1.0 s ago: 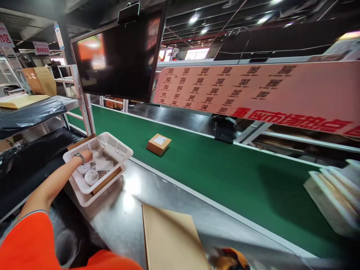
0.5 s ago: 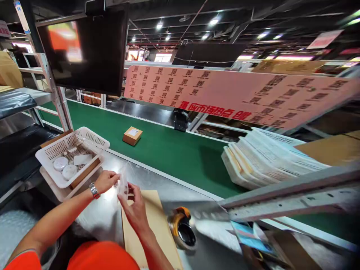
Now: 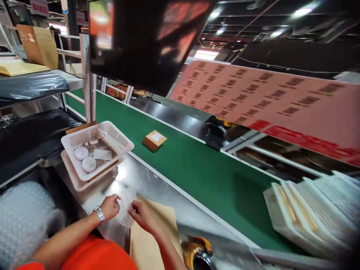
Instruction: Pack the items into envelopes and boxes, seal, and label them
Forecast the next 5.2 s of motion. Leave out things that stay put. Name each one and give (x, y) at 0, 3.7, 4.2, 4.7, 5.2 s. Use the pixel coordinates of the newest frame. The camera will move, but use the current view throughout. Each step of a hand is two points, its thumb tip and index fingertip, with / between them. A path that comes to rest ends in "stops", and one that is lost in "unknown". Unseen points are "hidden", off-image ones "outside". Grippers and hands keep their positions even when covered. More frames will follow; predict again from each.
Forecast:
clear bubble wrap pouch: (126, 205) (122, 205) (124, 212) (126, 210) (141, 220)
round white container: (82, 153) hidden (127, 209) (127, 207) (145, 221)
round white container: (89, 164) (136, 222) (135, 223) (136, 215) (155, 228)
left hand: (119, 210)/(121, 203) (132, 216)/(134, 217) (120, 206)/(118, 197) (124, 207)/(121, 207) (140, 221)/(136, 221)
right hand: (129, 212)/(130, 213) (130, 222)/(135, 214) (133, 229)/(138, 219) (134, 224)/(136, 212) (149, 227)/(154, 224)

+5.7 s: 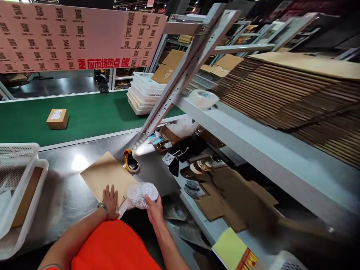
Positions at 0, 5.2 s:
left hand: (118, 215)/(117, 191) (116, 202)/(113, 199)

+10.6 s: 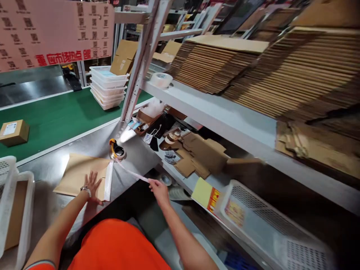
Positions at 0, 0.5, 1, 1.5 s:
tan padded envelope: (84, 177) (86, 179) (88, 181) (87, 190)

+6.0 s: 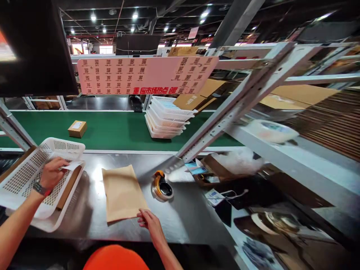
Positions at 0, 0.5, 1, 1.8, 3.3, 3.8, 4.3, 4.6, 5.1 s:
white shipping label: (72, 165) (158, 237) (186, 241) (194, 261) outside outside (154, 238) (132, 215) (127, 206)
left hand: (67, 167)/(70, 168) (142, 214)/(142, 217) unknown
right hand: (142, 208)/(139, 211) (163, 228)/(159, 230) (209, 268)/(193, 259) outside unknown

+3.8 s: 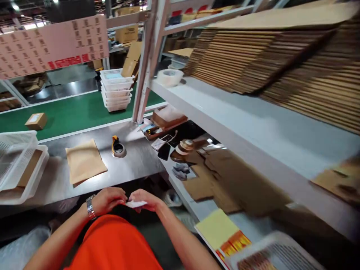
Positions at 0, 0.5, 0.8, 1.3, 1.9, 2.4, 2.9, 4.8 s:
tan padded envelope: (85, 161) (85, 161) (85, 161) (85, 161) (85, 161) (84, 161) (82, 158) (88, 153)
white shipping label: (136, 203) (103, 180) (93, 173) (91, 169) (93, 171) (90, 171) (91, 165) (95, 158)
left hand: (124, 202)/(127, 204) (78, 172)/(79, 169) (65, 170)/(68, 170) (87, 178)/(90, 178) (90, 178)/(91, 180) (86, 177)/(86, 172) (94, 170)/(90, 159) (98, 160)/(97, 152)

